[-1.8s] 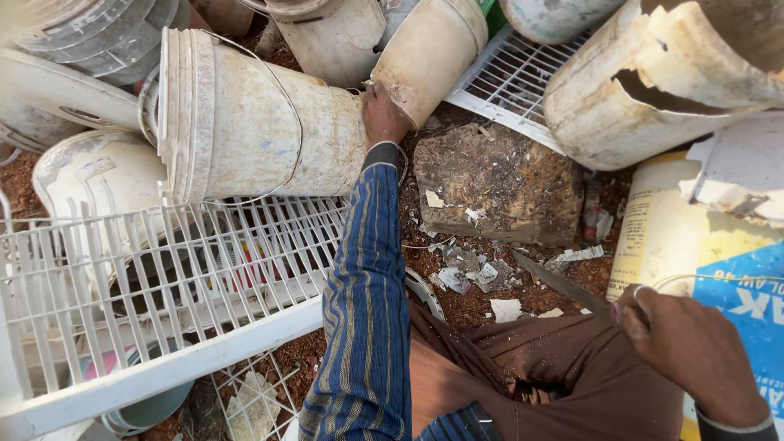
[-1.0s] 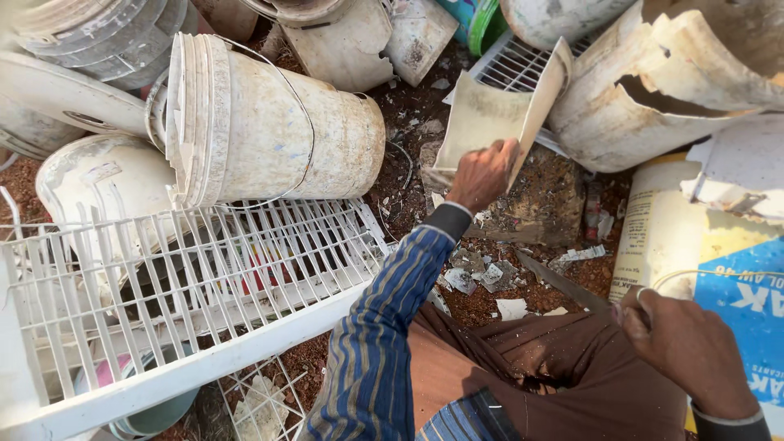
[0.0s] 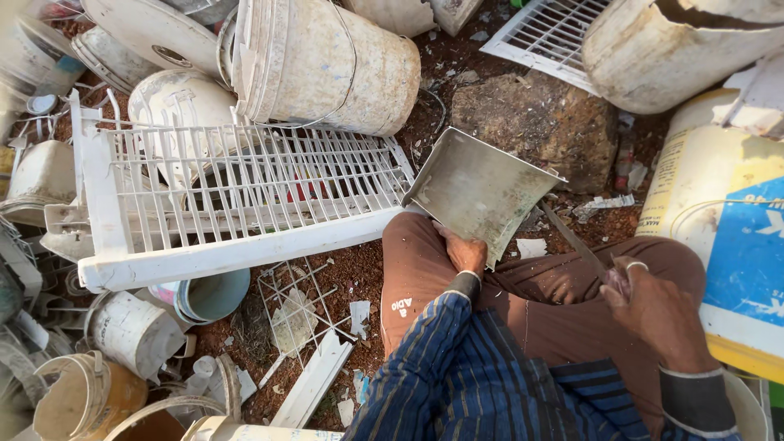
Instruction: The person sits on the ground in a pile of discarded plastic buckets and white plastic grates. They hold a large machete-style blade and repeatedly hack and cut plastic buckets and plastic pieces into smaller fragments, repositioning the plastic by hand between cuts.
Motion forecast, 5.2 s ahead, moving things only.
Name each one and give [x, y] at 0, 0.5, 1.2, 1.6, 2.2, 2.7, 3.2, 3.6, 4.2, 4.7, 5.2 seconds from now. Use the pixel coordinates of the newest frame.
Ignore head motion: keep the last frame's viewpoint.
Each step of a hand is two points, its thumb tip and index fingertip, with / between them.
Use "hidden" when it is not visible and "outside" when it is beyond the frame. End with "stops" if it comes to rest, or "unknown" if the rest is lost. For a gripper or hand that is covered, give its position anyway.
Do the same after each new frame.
long machete blade: [576, 243] [554, 187] [527, 119] [521, 123] [578, 73] [516, 118] [519, 110] [529, 122] [546, 178] [581, 106] [640, 92]
curved cream bucket fragment: [481, 190] [494, 152] [523, 119] [520, 123] [513, 110] [489, 80] [488, 68] [481, 62] [484, 77] [488, 67] [512, 85]
left hand: [473, 232]/[428, 217] [447, 169]/[442, 144] [474, 152]/[436, 137] [479, 172]/[469, 162] [465, 161]/[460, 159] [452, 128]/[445, 124] [451, 119]/[443, 116] [446, 115]/[441, 116] [441, 120]/[429, 123] [432, 91]/[437, 97] [427, 89]/[442, 92]

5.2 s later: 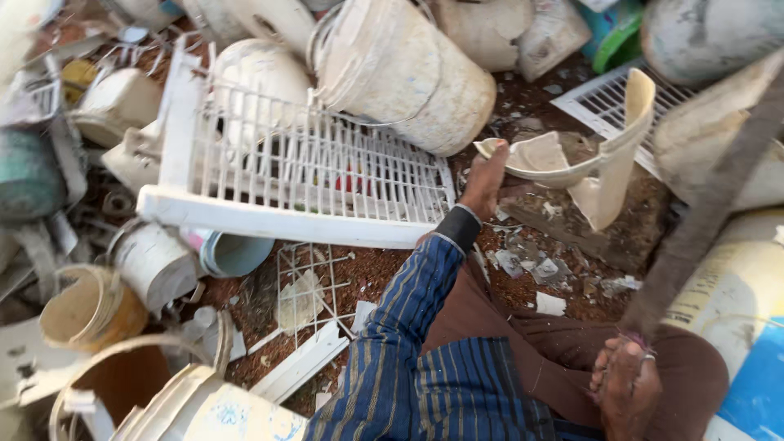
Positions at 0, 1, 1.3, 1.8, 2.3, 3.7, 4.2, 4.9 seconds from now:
long machete blade: [710, 202] [584, 209] [602, 210] [594, 216] [618, 120] [555, 83] [531, 92] [512, 49]
stained white bucket with wire handle: [410, 76] [425, 69] [470, 112] [462, 113] [449, 94] [446, 129] [449, 142] [423, 108]
rimless white bucket: hidden [380, 44] [469, 114] [457, 115] [434, 100] [396, 150] [387, 164] [63, 259]
left hand: [499, 140]/[512, 146] [431, 78]/[408, 50] [515, 189]/[511, 166] [505, 189]/[507, 172] [486, 170]/[476, 162] [458, 211]/[448, 207] [454, 217]/[448, 207] [8, 371]/[90, 386]
right hand: [632, 343]/[607, 347] [561, 315]/[543, 326] [560, 320]/[551, 331] [554, 318]/[548, 330] [554, 256]/[554, 273] [466, 177]/[484, 180] [457, 182]/[479, 181] [450, 105]/[459, 98]

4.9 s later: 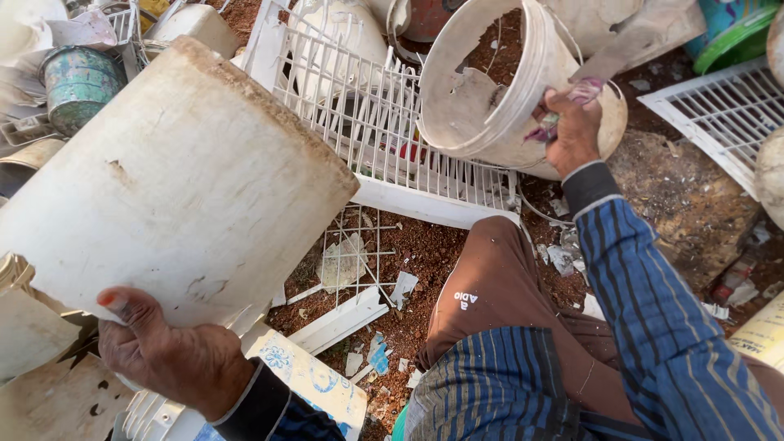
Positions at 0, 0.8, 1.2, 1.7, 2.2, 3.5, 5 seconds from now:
long machete blade: [637, 39] outside outside outside [752, 256] [720, 280] [779, 256]
stained white bucket with wire handle: [524, 92] [564, 145] stops
rimless white bucket: [178, 196] [615, 209] outside [741, 103] [743, 99] [722, 99] [731, 88]
left hand: [131, 296]/[187, 321] [532, 262]/[515, 264] [757, 183]/[742, 177] [707, 146]/[707, 143] [697, 145]/[696, 139] [741, 123]/[721, 118] [728, 56]/[703, 51]
right hand: [548, 93]/[558, 87] [771, 216]/outside outside [779, 391]/[747, 386] [756, 322]/[747, 335] [676, 376]/[673, 394] [734, 383]/[713, 399]

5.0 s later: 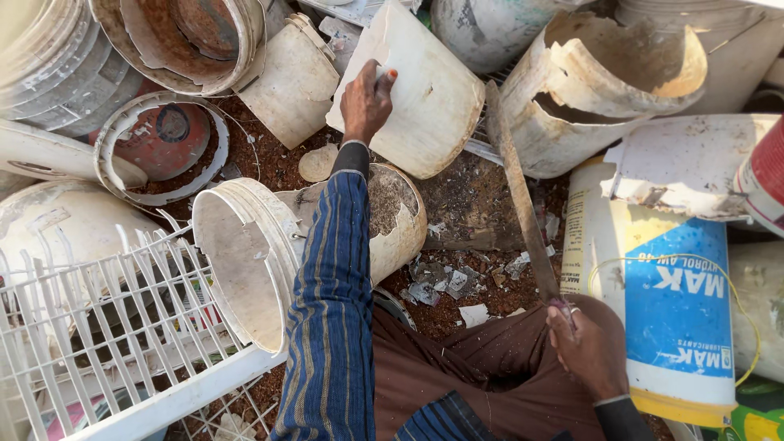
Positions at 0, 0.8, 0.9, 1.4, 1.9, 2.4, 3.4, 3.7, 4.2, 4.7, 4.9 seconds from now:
long machete blade: [521, 196] [725, 283] [507, 144] [490, 178] [482, 182] [474, 141] [485, 168] [500, 195] [514, 251] [519, 245] [541, 231]
rimless white bucket: [410, 92] [412, 118] [411, 118] [404, 119] [406, 116] [400, 124] [404, 113] [406, 117] [414, 107] [386, 95] [399, 84]
left hand: [389, 73]/[374, 74] [348, 92]/[344, 109] [345, 93]/[344, 111] [334, 101]/[339, 123] [406, 90]/[405, 72] [388, 83]/[395, 93] [375, 96]/[375, 93] [374, 100]/[374, 96] [357, 103]/[351, 100] [482, 81]/[455, 68] [442, 142]/[416, 108]
right hand: [555, 313]/[553, 332] [618, 277]/[605, 264] [557, 264]/[559, 263] [536, 291]/[548, 303] [538, 289]/[548, 297] [528, 269]/[540, 273] [535, 273]/[550, 284] [552, 279]/[565, 281] [566, 361]/[564, 385] [528, 362]/[518, 381] [548, 364]/[540, 378]

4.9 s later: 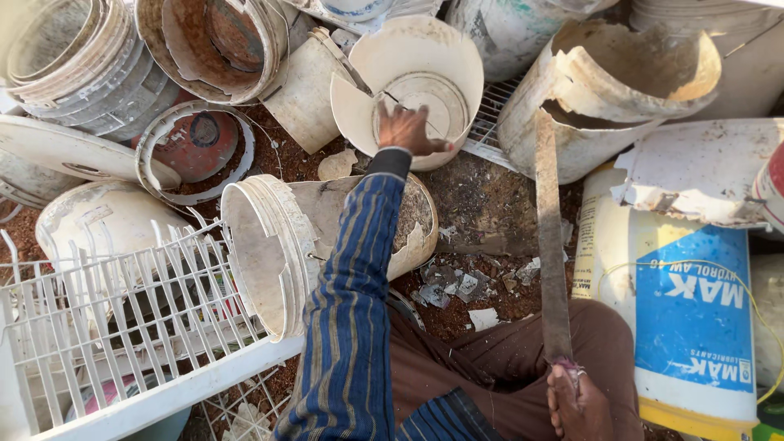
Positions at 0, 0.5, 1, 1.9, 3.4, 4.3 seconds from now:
long machete blade: [551, 235] [525, 163] [709, 199] [480, 117] [515, 203] [671, 130]
rimless white bucket: [410, 92] [415, 97] [424, 112] [414, 104] [442, 116] [388, 104]
left hand: [452, 147]/[427, 115] [416, 146]/[422, 141] [427, 146]/[425, 141] [439, 118]/[430, 125] [448, 183]/[453, 179] [398, 126]/[394, 115]
right hand: [556, 370]/[549, 383] [538, 311]/[537, 323] [609, 252]/[598, 244] [523, 224]/[538, 229] [537, 291]/[539, 311] [547, 269]/[540, 266]

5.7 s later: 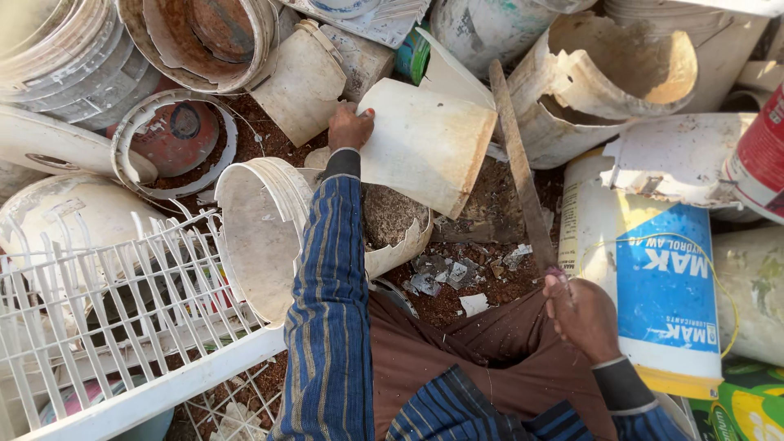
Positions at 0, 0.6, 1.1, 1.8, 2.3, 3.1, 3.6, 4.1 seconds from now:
long machete blade: [521, 169] [517, 168] [669, 105] [544, 180] [526, 212] [492, 249] [693, 362] [487, 222]
rimless white bucket: [429, 137] [410, 138] [408, 141] [418, 112] [476, 193] [481, 203] [485, 205] [488, 201]
left hand: [372, 105]/[352, 106] [355, 114]/[340, 127] [350, 132]/[339, 141] [414, 122]/[398, 113] [504, 246]/[493, 217] [434, 244]/[432, 240] [439, 245]/[440, 246] [444, 248]/[442, 247]
right hand: [554, 273]/[553, 299] [561, 259]/[571, 271] [590, 238]/[583, 247] [550, 305]/[545, 321] [531, 336]/[525, 353] [521, 359]/[526, 382] [614, 355]/[603, 324] [487, 308]/[491, 318]

